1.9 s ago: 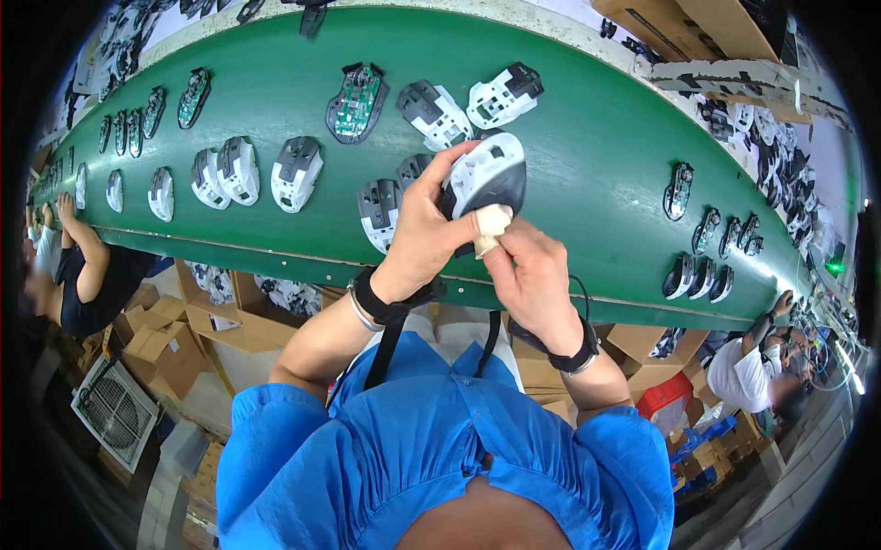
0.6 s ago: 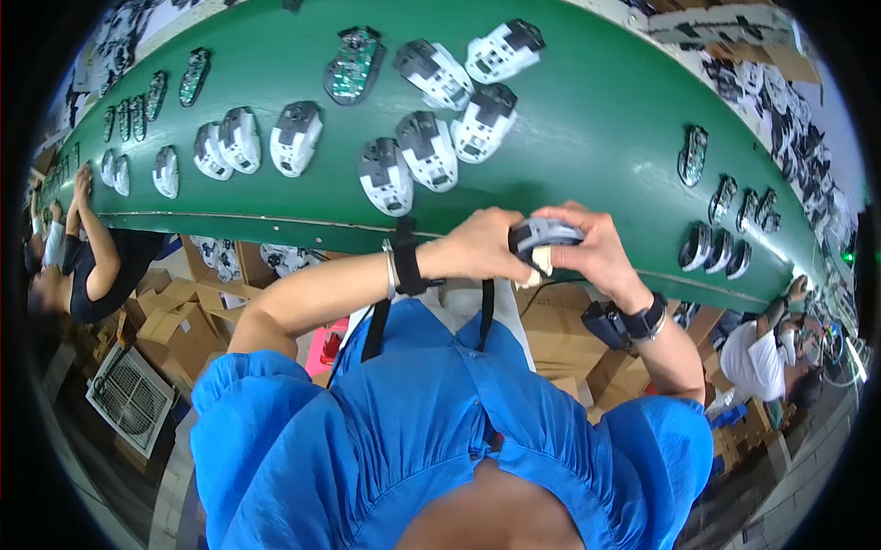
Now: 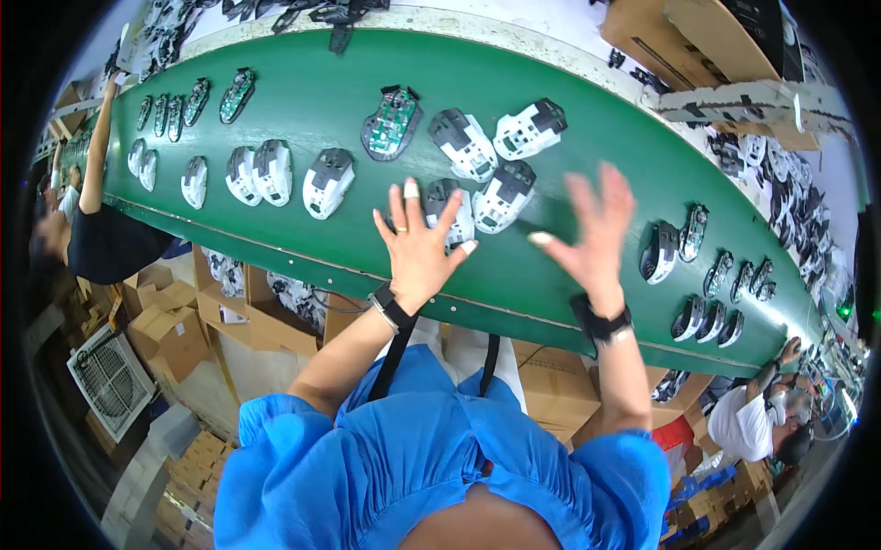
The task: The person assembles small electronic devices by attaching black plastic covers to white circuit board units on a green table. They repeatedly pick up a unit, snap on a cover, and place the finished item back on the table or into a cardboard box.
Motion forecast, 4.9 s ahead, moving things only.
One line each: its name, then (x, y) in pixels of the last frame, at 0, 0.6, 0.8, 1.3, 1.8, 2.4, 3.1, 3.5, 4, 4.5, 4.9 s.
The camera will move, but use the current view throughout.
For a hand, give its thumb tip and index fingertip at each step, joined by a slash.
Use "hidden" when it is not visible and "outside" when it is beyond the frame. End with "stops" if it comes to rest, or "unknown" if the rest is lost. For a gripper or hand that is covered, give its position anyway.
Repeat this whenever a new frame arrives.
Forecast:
white and black mouse shell: (504, 197) (368, 179) (353, 156) (364, 149) (381, 179) (378, 123) (366, 117) (377, 228) (333, 96) (331, 128) (329, 104)
white and black mouse shell: (530, 129) (391, 116) (349, 89) stops
white and black mouse shell: (463, 143) (338, 147) (308, 128) stops
white and black mouse shell: (449, 212) (298, 161) (272, 156) stops
white and black mouse shell: (328, 183) (271, 120) (251, 115) stops
white and black mouse shell: (273, 172) (238, 157) (223, 159) stops
mouse base with green circuit board: (391, 122) (337, 86) (318, 65) stops
black plastic side cover: hidden hidden hidden outside (491, 63) (409, 115) (402, 112) hidden hidden hidden hidden
left hand: (467, 245)/(459, 193) (320, 193)/(302, 147) (290, 182)/(268, 138) (380, 161)/(337, 129) (396, 202)/(367, 157) (367, 109)/(378, 104) (391, 174)/(363, 107) (373, 297)/(380, 193) (299, 122)/(348, 93) (316, 128)/(359, 109) (313, 108)/(355, 93)
right hand: (554, 236)/(582, 184) (373, 218)/(350, 173) (374, 98)/(378, 64) (533, 13)/(538, 7) (513, 67)/(514, 54) (418, 135)/(424, 122) (398, 143)/(407, 135) (388, 278)/(378, 155) (345, 167)/(313, 78) outside outside

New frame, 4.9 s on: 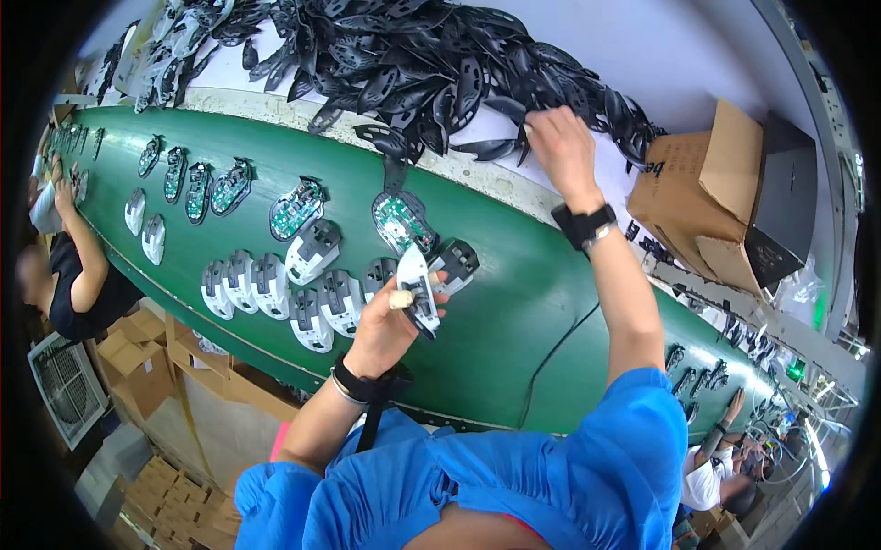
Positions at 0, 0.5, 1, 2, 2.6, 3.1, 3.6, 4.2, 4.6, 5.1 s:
white and black mouse shell: (417, 289) (441, 305) (453, 292) (433, 315) (444, 322) (474, 409) (515, 413) (563, 402) (595, 393) (595, 393)
white and black mouse shell: (453, 267) (453, 267) (453, 267) (453, 267) (453, 267) (453, 267) (453, 267) (425, 289) (420, 313) (406, 290)
black plastic side cover: hidden (503, 210) (475, 275) (466, 291) (465, 315) hidden hidden hidden hidden hidden
black plastic side cover: hidden hidden hidden hidden hidden hidden hidden (509, 116) (520, 194) (440, 287)
left hand: (404, 293)/(428, 262) (416, 283)/(443, 262) (418, 243)/(465, 233) (470, 306)/(457, 250) (471, 339)/(460, 253) (470, 408)/(472, 368) (492, 415)/(522, 368) (425, 312)/(424, 265) (422, 335)/(422, 285) (402, 273)/(409, 249)
right hand: (532, 135)/(531, 127) (519, 221)/(520, 199) (485, 289)/(500, 252) (461, 337)/(470, 322) (486, 304)/(471, 253) (482, 410)/(492, 369) (521, 411)/(542, 387) (505, 135)/(527, 129) (528, 207)/(526, 196) (439, 319)/(450, 308)

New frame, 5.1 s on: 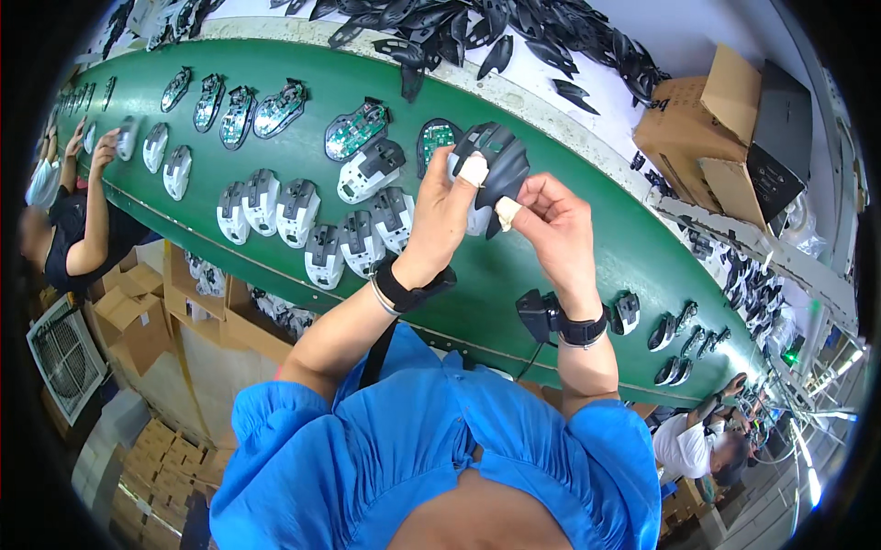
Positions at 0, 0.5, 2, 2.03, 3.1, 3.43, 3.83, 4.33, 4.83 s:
white and black mouse shell: (482, 172) (488, 171) (458, 189) (455, 186) (448, 146) (442, 147) (444, 145) (447, 171) (457, 199)
black plastic side cover: hidden hidden (541, 35) (542, 37) (463, 143) (461, 144) (461, 144) (462, 181) (464, 213)
left hand: (474, 162)/(473, 149) (503, 229)/(478, 153) (447, 166)/(474, 151) (449, 172)/(475, 153) (410, 116)/(446, 111) (410, 119)/(445, 113) (459, 152)/(450, 125) (464, 187)/(454, 140) (464, 244)/(454, 182)
right hand: (502, 208)/(513, 199) (508, 195)/(511, 182) (533, 57)/(536, 34) (542, 52)/(543, 33) (472, 159)/(488, 118) (472, 160)/(487, 122) (470, 176)/(480, 146) (471, 186)/(497, 112) (492, 184)/(479, 157)

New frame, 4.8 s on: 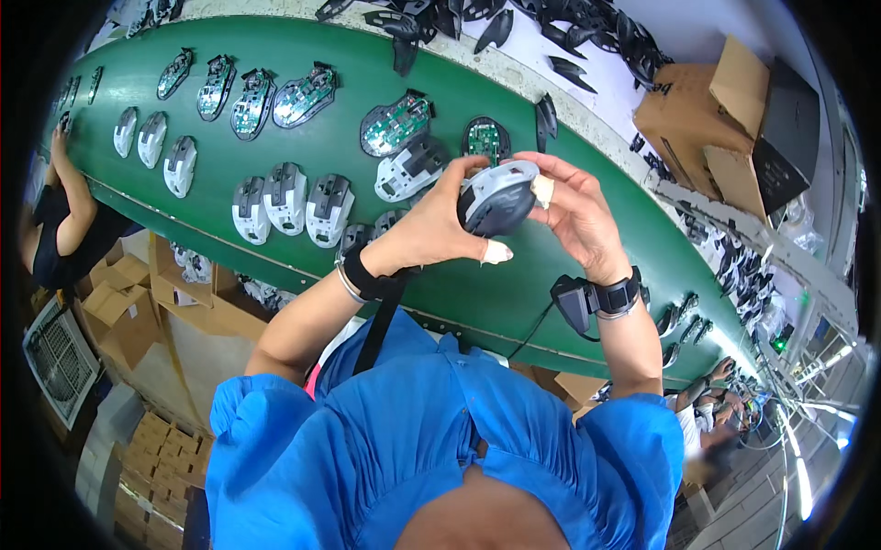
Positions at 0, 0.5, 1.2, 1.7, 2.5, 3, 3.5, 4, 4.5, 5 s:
white and black mouse shell: (497, 197) (511, 342) hidden hidden (579, 343) stops
white and black mouse shell: hidden (444, 219) (444, 219) (444, 221) (466, 279) (478, 301) (470, 315) (463, 391) (397, 277) (365, 250)
white and black mouse shell: (390, 224) (390, 224) (353, 222) (326, 227) stops
white and black mouse shell: (328, 209) (328, 209) (314, 170) (297, 171) stops
black plastic side cover: (545, 120) (545, 120) (563, 121) (549, 178) (509, 312) (506, 328) (497, 333) hidden hidden hidden
left hand: (503, 241)/(489, 178) (487, 378)/(496, 329) (350, 255)/(366, 220) (459, 242)/(411, 202) (458, 290)/(455, 263) (467, 318)/(464, 285) (475, 373)/(472, 308) (450, 427)/(468, 375) (387, 256)/(416, 255) (360, 244)/(377, 227)
right hand: (534, 186)/(517, 157) (503, 370)/(509, 328) (559, 138)/(579, 124) (549, 237)/(555, 210) (509, 321)/(519, 306) (498, 337)/(506, 317) (482, 357)/(488, 345) (468, 433)/(488, 377) (401, 339)/(390, 298) (458, 0)/outside

